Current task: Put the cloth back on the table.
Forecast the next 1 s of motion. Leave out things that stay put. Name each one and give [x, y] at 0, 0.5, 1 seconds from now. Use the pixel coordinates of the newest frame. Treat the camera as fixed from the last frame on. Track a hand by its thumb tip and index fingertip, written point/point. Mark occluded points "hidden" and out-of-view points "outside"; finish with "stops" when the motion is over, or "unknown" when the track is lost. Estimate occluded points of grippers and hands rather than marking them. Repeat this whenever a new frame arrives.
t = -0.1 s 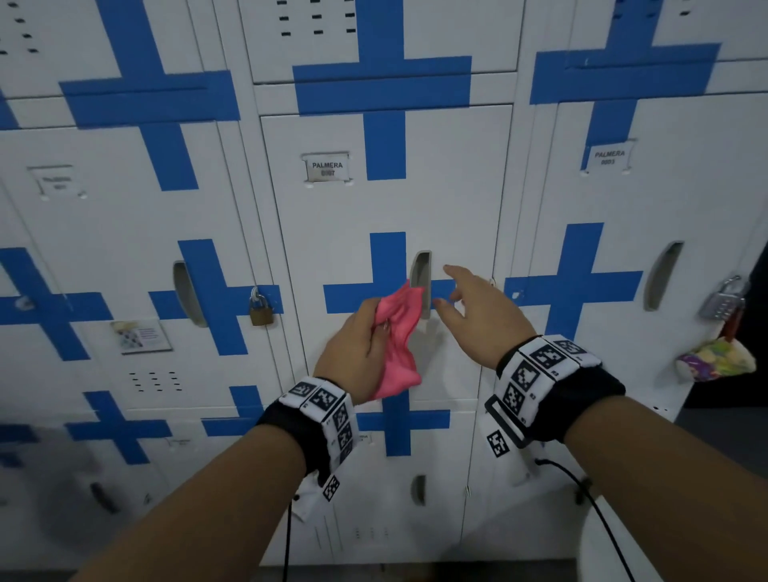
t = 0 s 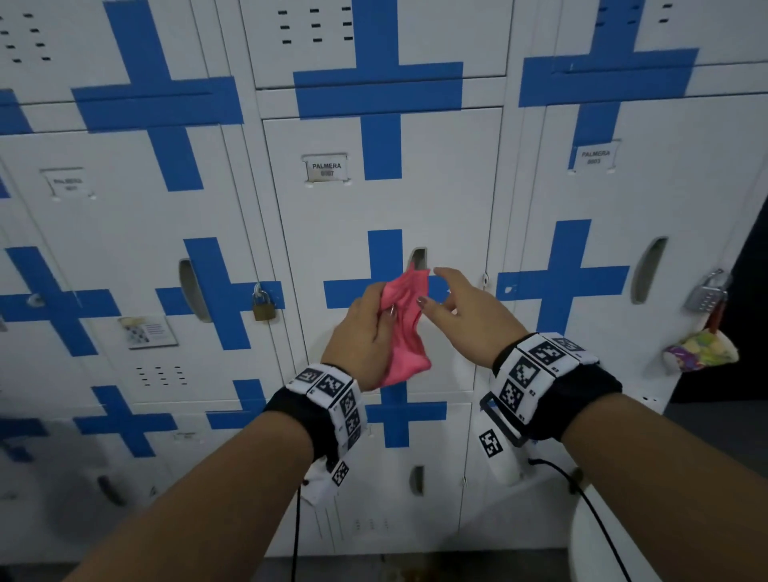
pink cloth: [404, 326] [548, 341] outside
left hand: [390, 308]/[398, 291] [531, 295]/[547, 279] outside/[713, 378]
right hand: [418, 297]/[429, 267] [526, 314]/[534, 279] outside

